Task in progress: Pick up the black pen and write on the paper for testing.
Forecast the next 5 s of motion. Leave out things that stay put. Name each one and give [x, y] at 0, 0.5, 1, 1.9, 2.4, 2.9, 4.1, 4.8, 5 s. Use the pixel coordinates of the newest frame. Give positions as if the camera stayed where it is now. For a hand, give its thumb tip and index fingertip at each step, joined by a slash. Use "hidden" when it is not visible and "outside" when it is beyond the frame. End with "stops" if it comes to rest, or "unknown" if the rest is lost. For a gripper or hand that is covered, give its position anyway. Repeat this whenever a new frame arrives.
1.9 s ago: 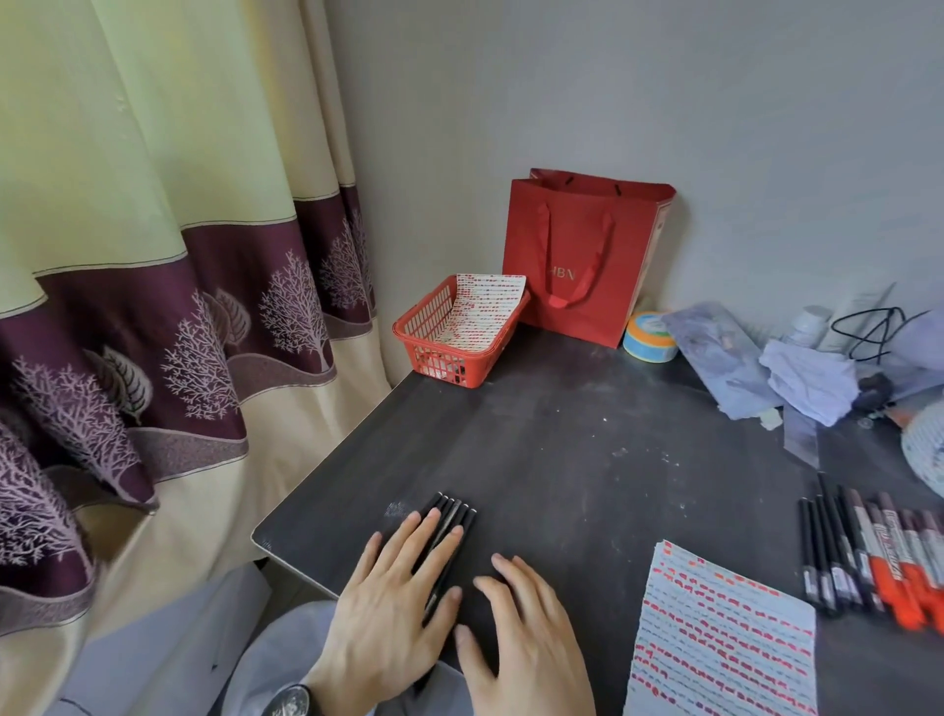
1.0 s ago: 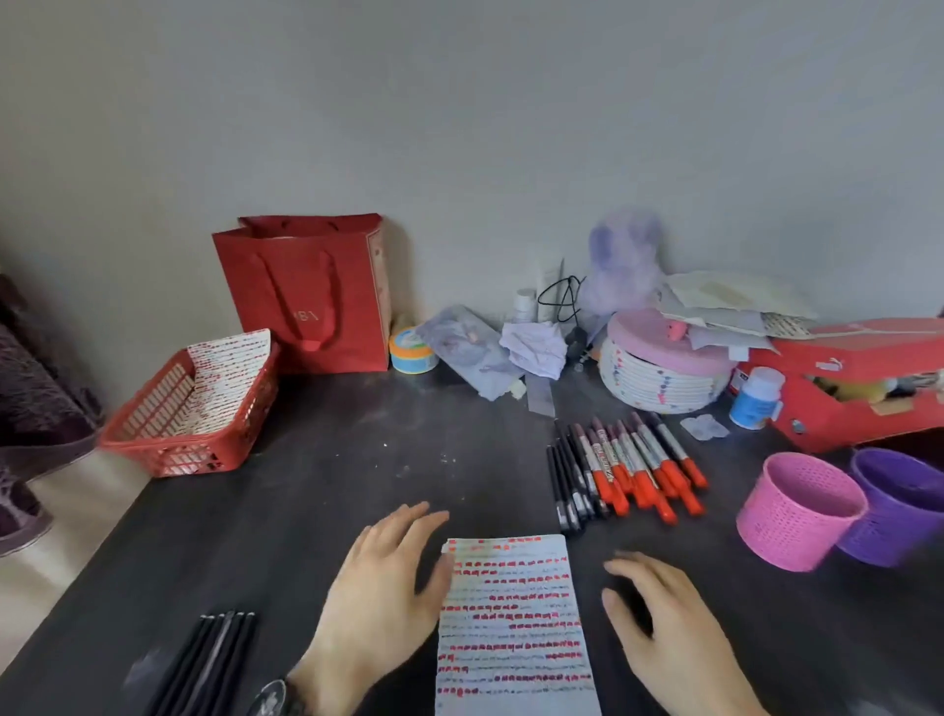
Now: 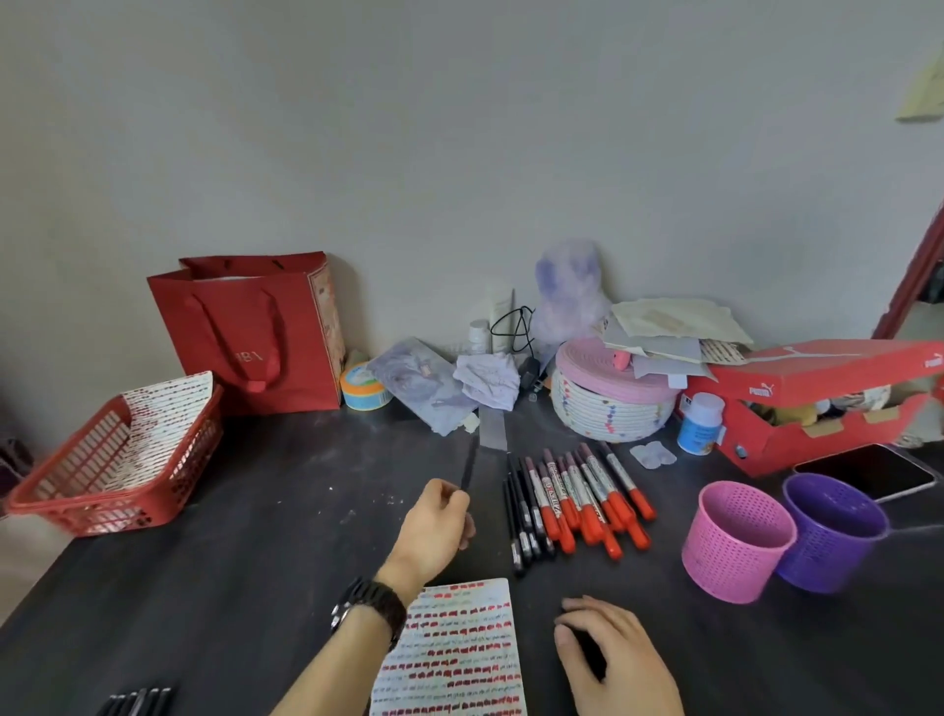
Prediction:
black pen: [468, 469] [462, 710] outside [546, 694] outside [464, 711] [460, 711] [485, 680] [508, 676]
left hand: [463, 493]/[467, 503] outside/[434, 714] outside outside outside outside outside outside outside
right hand: [551, 648]/[547, 642] [480, 707]/[473, 685] outside [489, 676]/[483, 702] [385, 690]/outside [403, 715]/outside outside [444, 662]/[420, 672] [466, 656]/[449, 666]

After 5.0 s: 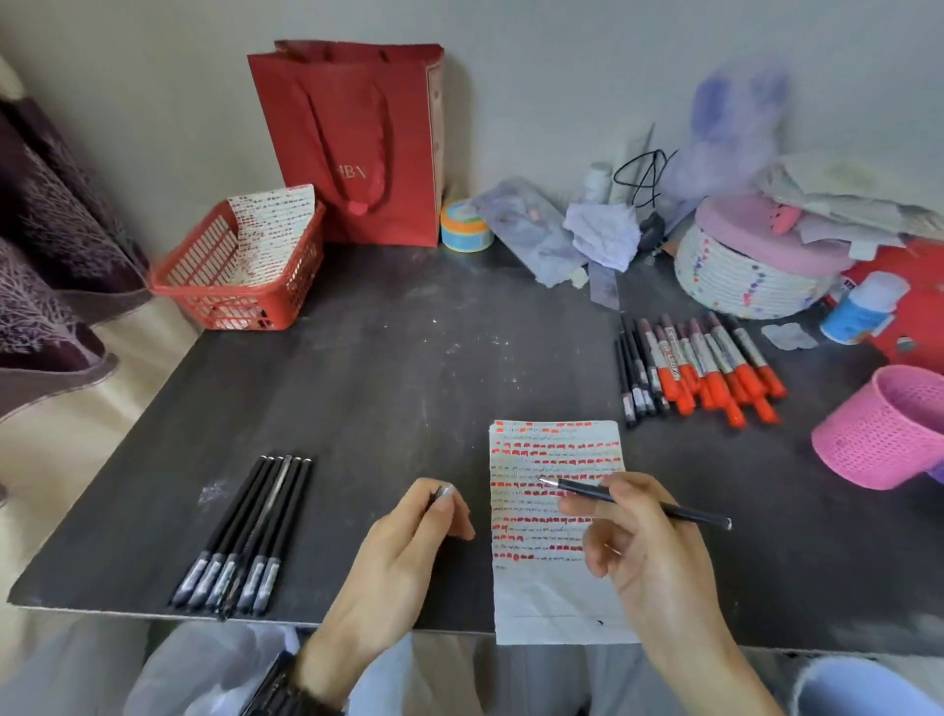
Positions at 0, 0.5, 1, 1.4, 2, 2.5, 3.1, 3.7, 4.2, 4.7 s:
black pen: [636, 502] [729, 471] [714, 457] [647, 482] [177, 498] [204, 526] [219, 515] stops
black pen: [624, 382] [624, 382] [624, 382] [624, 382] [624, 382] [624, 382] [624, 382] [624, 382] [631, 367] [616, 362]
left hand: [447, 497]/[470, 513] [563, 454]/[557, 433] [607, 458]/[609, 427] [574, 496]/[581, 455] [176, 554]/[162, 542] [178, 550]/[180, 552] [181, 556]/[174, 550] [606, 411]/[592, 384] [642, 418]/[606, 363] [608, 379]/[582, 379]
right hand: [608, 476]/[586, 482] [701, 458]/[673, 457] [726, 454]/[680, 450] [632, 473]/[597, 466] [342, 566]/[350, 511] [333, 568]/[347, 523] [326, 576]/[334, 529] [665, 497]/[669, 467] [654, 498]/[670, 470] [668, 469]/[668, 457]

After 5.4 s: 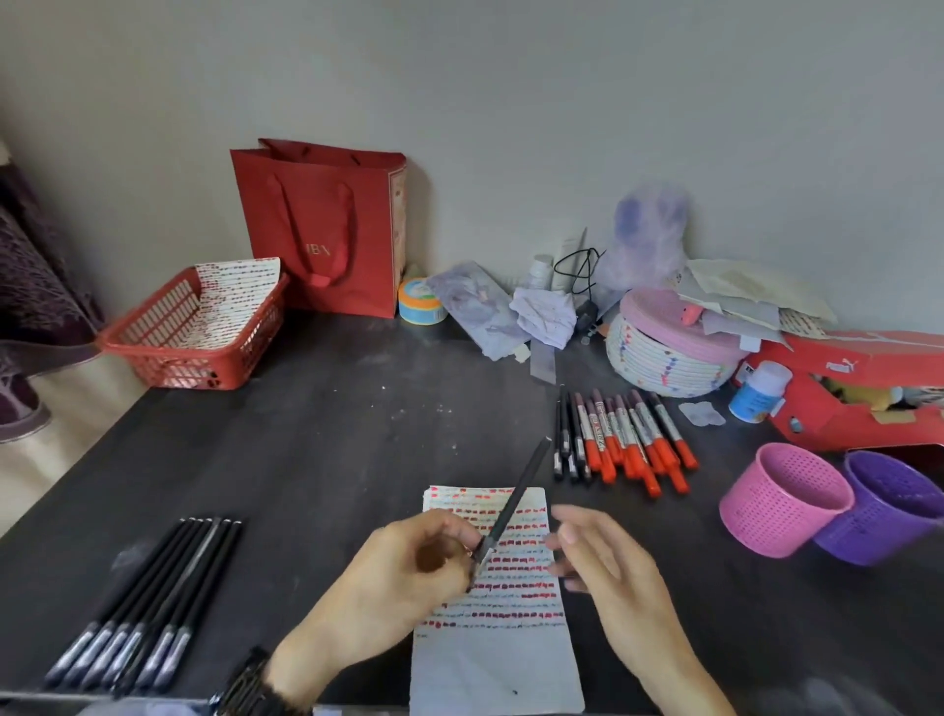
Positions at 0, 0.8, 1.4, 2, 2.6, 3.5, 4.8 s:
black pen: [509, 506] [633, 587] [516, 580] [495, 590] [493, 592] [496, 592] [506, 570]
left hand: [468, 563]/[486, 551] [399, 650]/[392, 667] [454, 679]/[437, 586] [449, 671]/[422, 593] [450, 656]/[422, 593] [451, 656]/[420, 602] [400, 593]/[412, 576]
right hand: [557, 529]/[545, 517] [598, 571]/[595, 598] [465, 550]/[478, 597] [453, 581]/[469, 620] [450, 582]/[465, 620] [456, 585]/[473, 620] [486, 552]/[481, 566]

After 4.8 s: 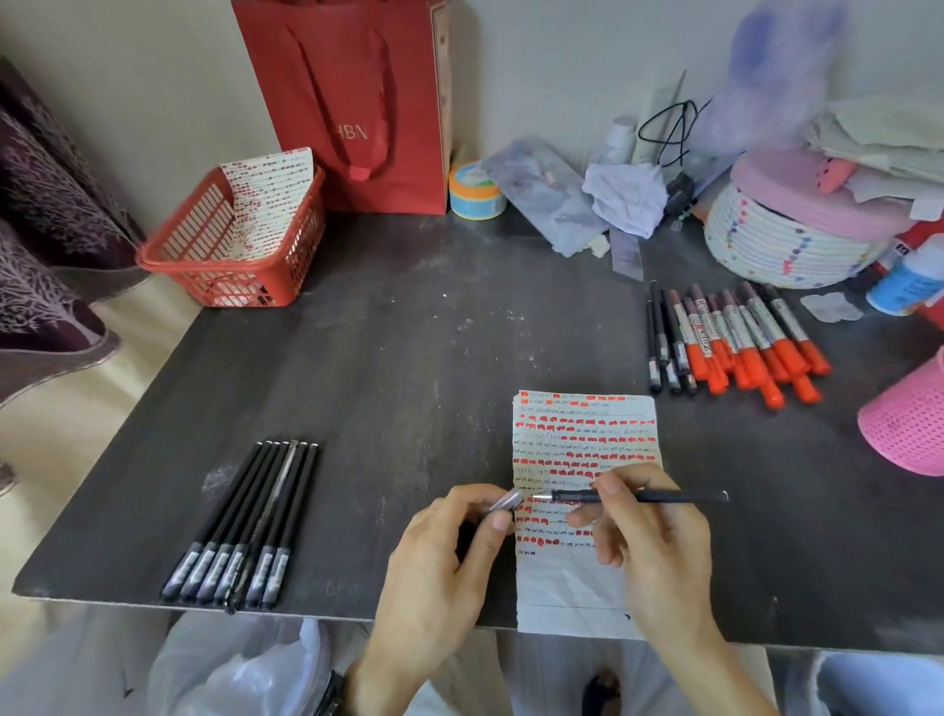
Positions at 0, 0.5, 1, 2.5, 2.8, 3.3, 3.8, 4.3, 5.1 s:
black pen: [628, 496] [616, 501] [591, 506] [194, 518] [201, 513] stops
black pen: [652, 347] [652, 347] [652, 347] [652, 347] [652, 347] [652, 347] [652, 347] [652, 347] [597, 295]
left hand: [501, 515]/[510, 497] [496, 510]/[514, 496] [500, 509]/[527, 505] [156, 561]/[167, 547] [151, 562]/[157, 571] [161, 550]/[164, 558] [282, 555]/[247, 487] [467, 446]/[431, 397] [594, 321]/[577, 332]
right hand: [598, 474]/[594, 489] [585, 482]/[581, 493] [556, 499]/[551, 508] [361, 583]/[372, 535] [361, 586]/[371, 539] [371, 588]/[377, 539] [352, 591]/[362, 537] [643, 482]/[644, 452] [699, 468]/[711, 461]

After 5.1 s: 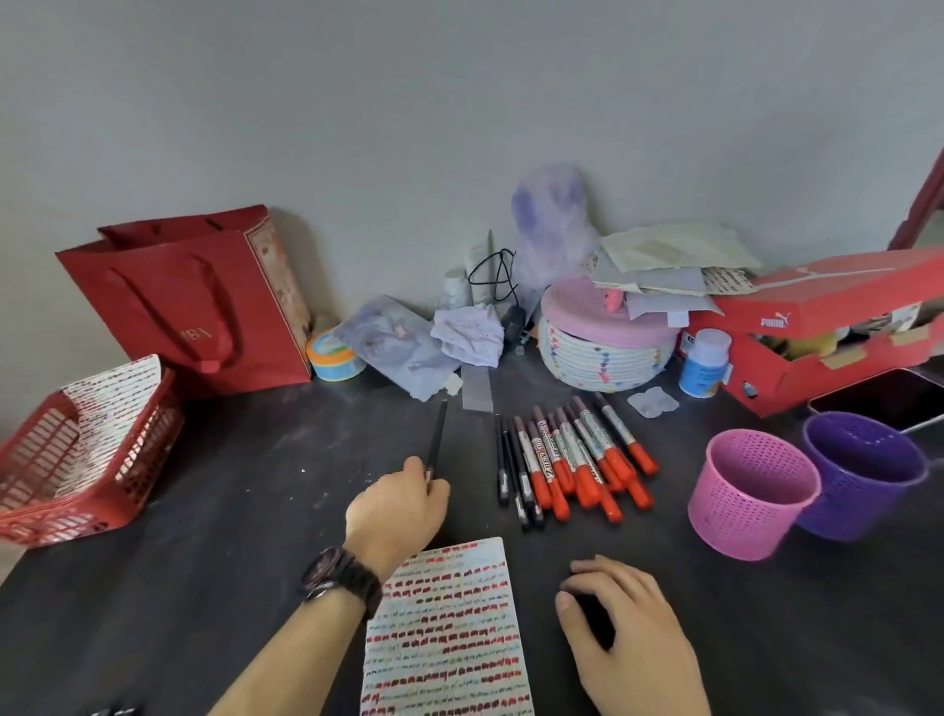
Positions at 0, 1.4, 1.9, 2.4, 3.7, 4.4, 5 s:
black pen: [435, 444] [438, 667] [443, 679] [443, 682] [454, 670] [460, 642] [446, 651]
left hand: [435, 473]/[423, 486] outside/[366, 674] outside/[364, 673] outside/[368, 674] outside/[368, 678] [335, 680]/[339, 660] [312, 671]/[342, 665]
right hand: [554, 613]/[556, 605] [381, 644]/[385, 678] [396, 677]/[425, 711] [398, 681]/[418, 715] [394, 650]/[422, 695] [442, 621]/[434, 617] [436, 626]/[427, 624]

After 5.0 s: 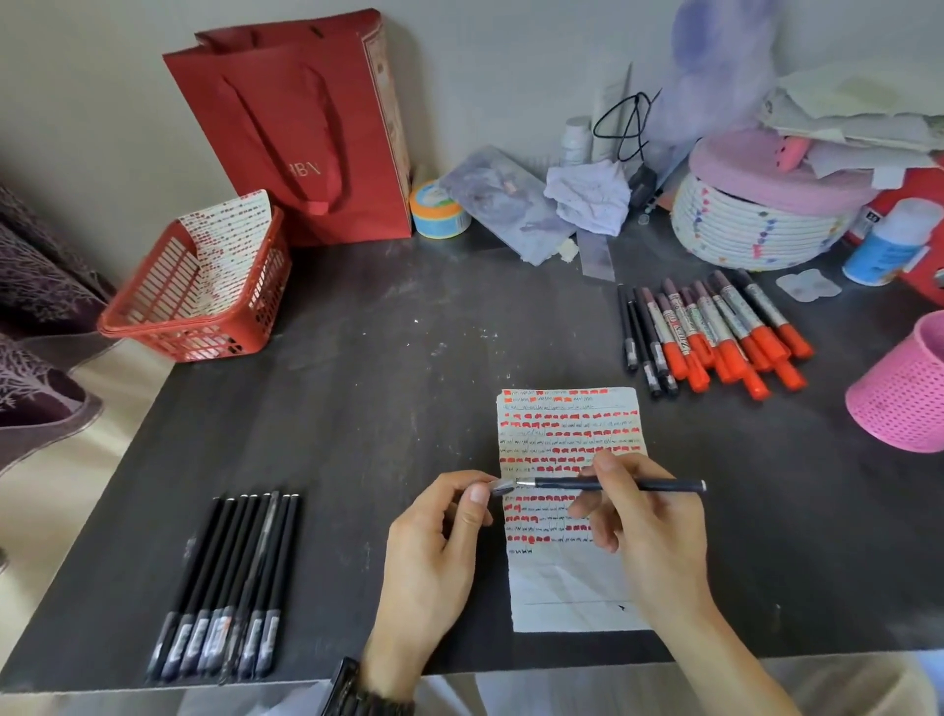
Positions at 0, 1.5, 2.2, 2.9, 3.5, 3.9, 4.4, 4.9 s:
black pen: [605, 484] [153, 528] [149, 584] [172, 585] [170, 591] hidden hidden hidden
left hand: [475, 482]/[495, 484] [87, 598]/[129, 603] [104, 626]/[118, 631] [149, 622]/[152, 628] [143, 618]/[149, 626] [222, 555]/[230, 554] [634, 368]/[618, 364] [625, 333]/[596, 340]
right hand: [600, 461]/[578, 461] [465, 542]/[473, 537] [350, 636]/[355, 588] [357, 631]/[357, 582] [356, 632]/[354, 586] [425, 582]/[413, 539] [683, 511]/[686, 462] [680, 511]/[687, 461]

